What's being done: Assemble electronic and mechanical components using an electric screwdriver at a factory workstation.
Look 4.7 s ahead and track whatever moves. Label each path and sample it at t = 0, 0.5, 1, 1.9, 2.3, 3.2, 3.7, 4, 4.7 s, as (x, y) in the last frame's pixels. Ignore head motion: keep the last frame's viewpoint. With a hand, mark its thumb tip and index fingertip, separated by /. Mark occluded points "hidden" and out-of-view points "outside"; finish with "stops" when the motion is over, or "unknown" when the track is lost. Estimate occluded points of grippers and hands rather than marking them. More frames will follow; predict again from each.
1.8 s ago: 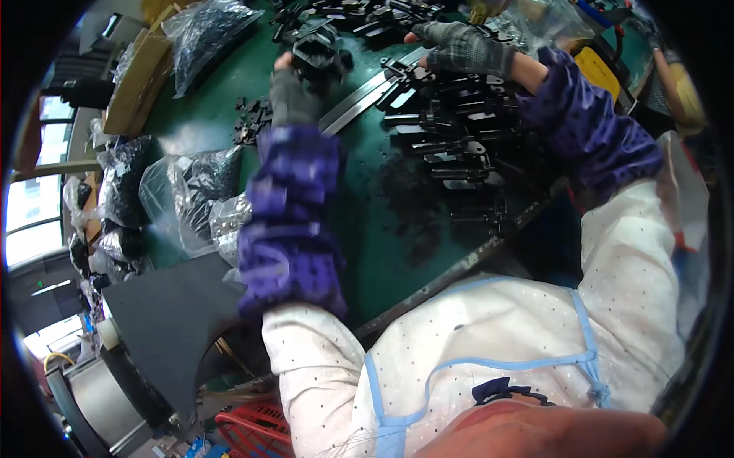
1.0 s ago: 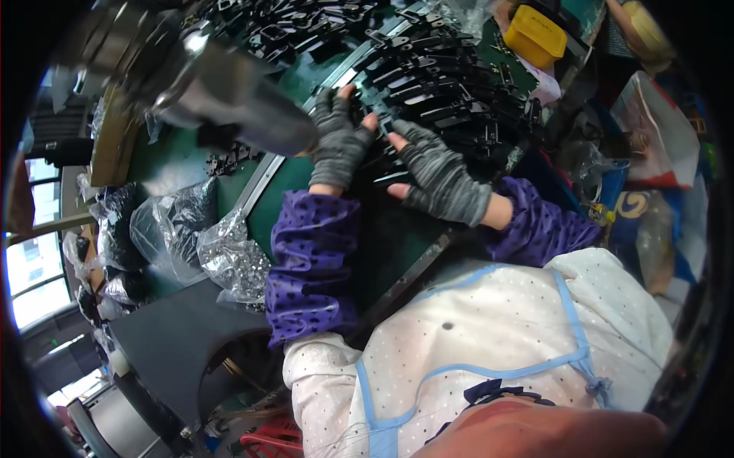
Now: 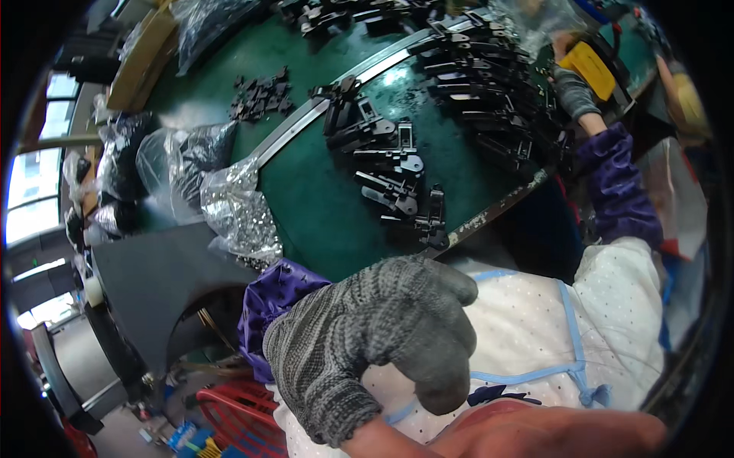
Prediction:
silver power screwdriver: outside outside outside outside outside outside outside outside (311, 19)
black metal hinge assembly: (341, 101) (341, 101) (341, 101) (355, 99) (352, 108) (358, 111) (360, 113) (360, 110) (362, 103)
left hand: outside (274, 108)/(275, 97) (297, 104)/(293, 91) (345, 105)/(338, 96) (339, 113)/(336, 106) (346, 102)/(333, 113) (347, 102)/(337, 110) (352, 99)/(342, 101) (359, 100)/(347, 99)
right hand: (550, 78)/(551, 70) (484, 24)/(483, 9) (338, 58)/(341, 54) (346, 90)/(348, 88) (342, 95)/(340, 96) (355, 38)/(350, 35) (343, 48)/(336, 41) outside (303, 22)/(297, 14)

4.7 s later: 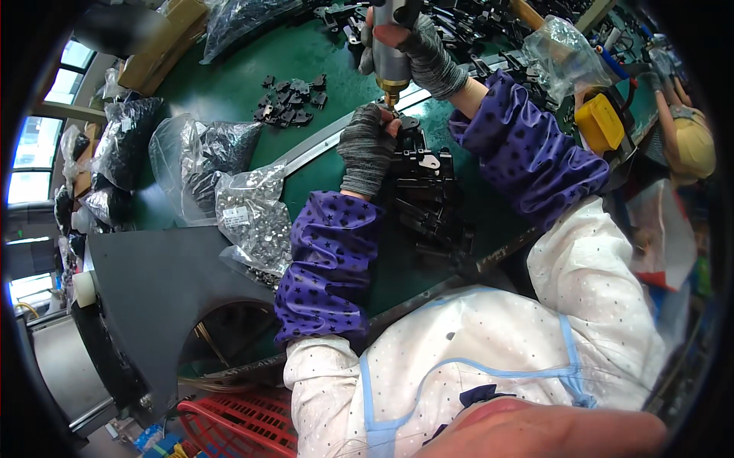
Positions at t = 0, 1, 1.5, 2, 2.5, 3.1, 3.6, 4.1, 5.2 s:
silver power screwdriver: (393, 32) (363, 34) (423, 17) (486, 11) (486, 11) (486, 11) (486, 11) (486, 11) (411, 59)
black metal hinge assembly: (401, 126) (403, 128) (387, 119) stops
left hand: (396, 122)/(385, 119) (396, 123)/(384, 119) (336, 107)/(336, 95) (293, 123)/(289, 115) (336, 158)/(330, 152) (387, 160)/(381, 148) (406, 158)/(404, 147) (416, 161)/(406, 150) (419, 159)/(410, 145)
right hand: (374, 32)/(364, 22) (350, 50)/(339, 43) outside (573, 90)/(571, 75) (567, 124)/(566, 121) (577, 117)/(574, 114) (420, 146)/(418, 144) (558, 104)/(587, 81) (407, 76)/(387, 52)

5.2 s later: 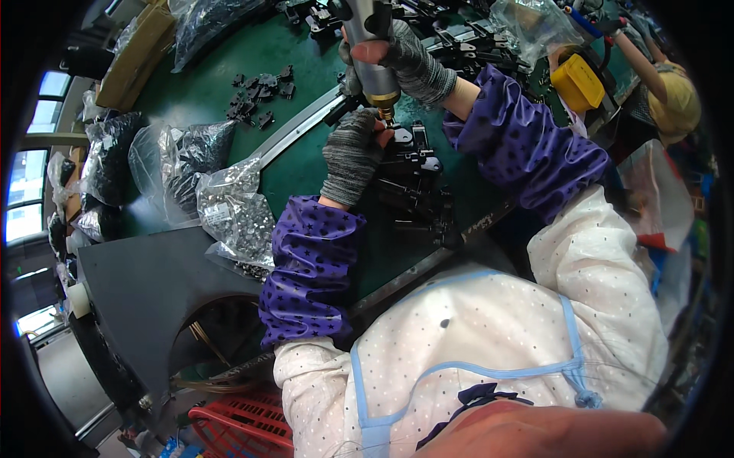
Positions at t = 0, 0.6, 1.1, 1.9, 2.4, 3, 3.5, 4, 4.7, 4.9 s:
silver power screwdriver: (370, 40) (431, 21) (396, 31) (396, 31) (396, 31) (451, 23) (452, 70) (455, 76) outside outside
black metal hinge assembly: (398, 135) (371, 131) stops
black metal hinge assembly: (413, 161) (413, 161) (413, 161) (413, 161) (414, 162) (422, 165) (423, 165) (423, 165) (400, 154) (400, 154)
left hand: (389, 137)/(378, 124) (351, 122)/(342, 110) (252, 117)/(250, 114) (371, 167)/(366, 153) (406, 165)/(408, 150) (419, 162)/(409, 151) (421, 163)/(411, 146) (419, 162)/(410, 149) (411, 195)/(416, 175) (390, 218)/(403, 198)
right hand: (360, 54)/(341, 35) (420, 26)/outside (559, 105)/(555, 97) (511, 79)/(505, 76) (424, 151)/(418, 149) outside (426, 88)/(416, 53) (429, 103)/(417, 60) (519, 63)/(496, 29) (541, 91)/(535, 81)

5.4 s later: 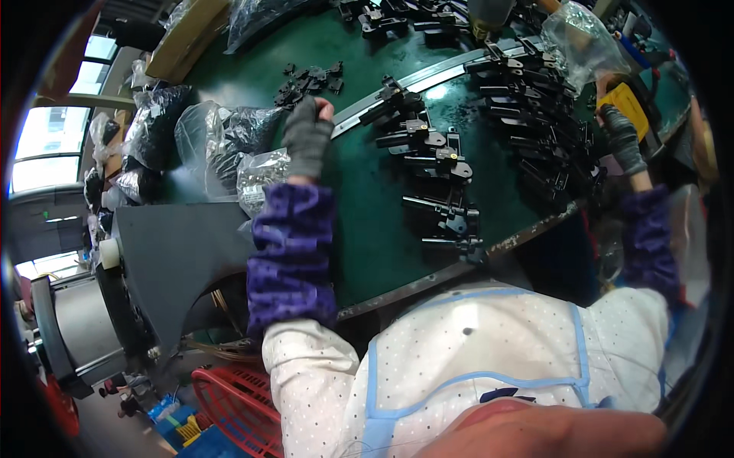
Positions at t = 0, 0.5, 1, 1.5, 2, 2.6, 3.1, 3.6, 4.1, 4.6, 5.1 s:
silver power screwdriver: (491, 11) (491, 11) (491, 11) (491, 11) (491, 11) (509, 134) (512, 134) (494, 124) (527, 67) outside outside
black metal hinge assembly: (445, 213) (445, 213) (445, 213) (453, 216) (453, 217) (461, 216) (462, 216) (461, 217) (455, 212) (442, 206) (442, 206)
left hand: (341, 108)/(329, 103) (357, 123)/(356, 115) (370, 178)/(367, 164) (444, 213)/(445, 202) (448, 215)/(447, 199) (455, 208)/(449, 200) (456, 208)/(450, 200) (455, 211)/(450, 198) (439, 189)/(436, 180) (315, 96)/(306, 87) (356, 161)/(350, 144)
right hand: (602, 118)/(599, 112) (477, 109)/(477, 97) (477, 166)/(471, 154) (458, 204)/(454, 200) (501, 23)/outside (497, 172)/(466, 113) (492, 171)/(469, 115) (461, 167)/(452, 119) (508, 114)/(470, 51) (611, 132)/(613, 111) (580, 138)/(580, 131)

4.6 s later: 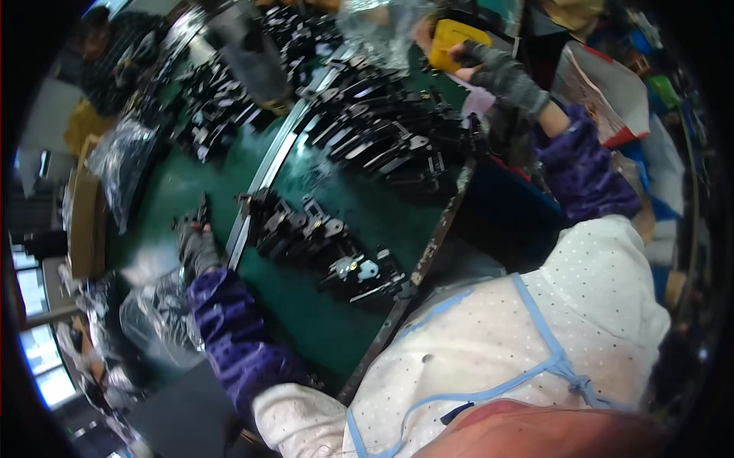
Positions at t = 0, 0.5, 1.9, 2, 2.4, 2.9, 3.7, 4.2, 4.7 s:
silver power screwdriver: (247, 52) (247, 52) (259, 41) (254, 48) (419, 150) (424, 168) (378, 119) (255, 65) (255, 65)
black metal hinge assembly: (287, 229) (287, 229) (287, 229) (287, 229) (287, 229) (287, 229) (287, 229) (287, 209) hidden
black metal hinge assembly: (318, 235) (318, 235) (318, 235) (318, 235) (318, 235) (318, 235) (318, 235) (307, 211) hidden
black metal hinge assembly: (353, 270) (353, 270) (353, 270) (353, 270) (353, 270) (353, 270) (353, 270) (320, 224) hidden
black metal hinge assembly: (385, 285) (385, 285) (404, 289) (404, 290) (399, 287) (403, 287) (390, 295) (326, 245) hidden
left hand: (206, 229)/(195, 226) (261, 279)/(247, 269) (406, 290)/(395, 287) (403, 287)/(390, 286) (399, 280)/(389, 279) (399, 283)/(388, 280) (380, 288)/(360, 282) (275, 227)/(260, 197) (228, 130)/(211, 127)
right hand: (457, 76)/(446, 54) (439, 98)/(435, 92) (244, 33)/outside (223, 65)/(201, 29) (396, 282)/(340, 215) (403, 297)/(351, 236) (394, 293)/(339, 222) (360, 259)/(321, 235) (254, 164)/(239, 131)

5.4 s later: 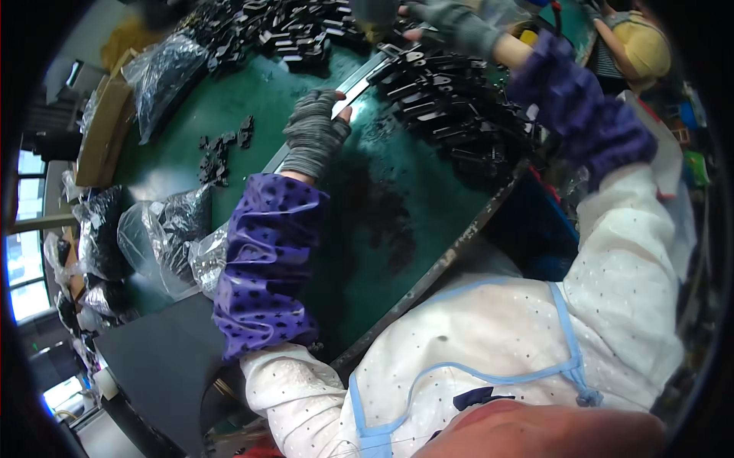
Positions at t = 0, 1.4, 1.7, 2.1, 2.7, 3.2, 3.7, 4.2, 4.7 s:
silver power screwdriver: (374, 14) (374, 14) (374, 14) (374, 14) (374, 14) (374, 14) (374, 14) (329, 47) (330, 46)
batch of black metal hinges: (453, 109) (391, 183) (399, 166) stops
left hand: (350, 103)/(342, 89) (364, 140)/(343, 114) (412, 216)/(384, 182) (429, 267)/(420, 242) (262, 122)/(249, 117) (333, 145)/(325, 136) (343, 136)/(327, 135) (343, 132)/(331, 134) (343, 133)/(331, 131)
right hand: (416, 38)/(406, 12) (361, 125)/(361, 88) (501, 91)/(500, 77) (515, 115)/(514, 103) (341, 102)/(334, 95) (333, 127)/(333, 127) (413, 64)/(427, 15) (310, 58)/(291, 33) (294, 58)/(290, 37)

